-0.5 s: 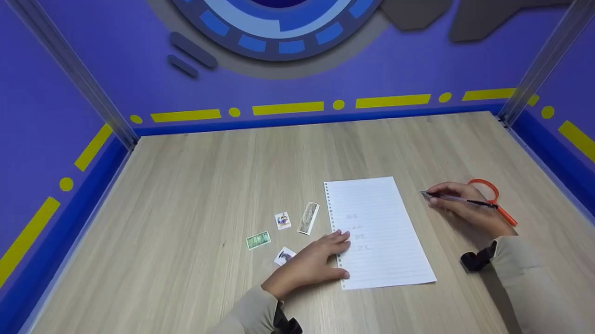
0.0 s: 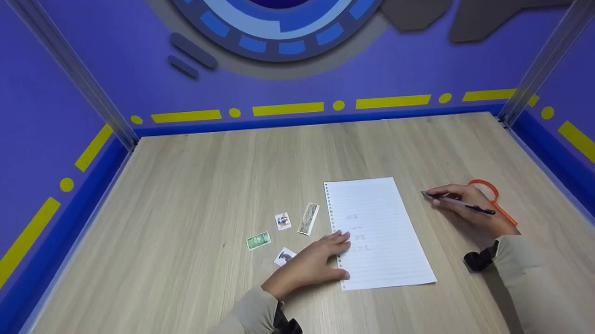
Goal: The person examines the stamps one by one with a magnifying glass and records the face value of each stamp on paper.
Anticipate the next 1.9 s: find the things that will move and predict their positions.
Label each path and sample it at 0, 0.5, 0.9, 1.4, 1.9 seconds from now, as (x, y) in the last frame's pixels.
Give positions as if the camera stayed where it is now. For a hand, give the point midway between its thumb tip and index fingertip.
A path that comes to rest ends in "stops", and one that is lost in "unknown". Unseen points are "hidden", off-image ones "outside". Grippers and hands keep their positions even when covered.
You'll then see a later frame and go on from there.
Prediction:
black and clear pen: (458, 202) (457, 207) (438, 221) (435, 223) (431, 222)

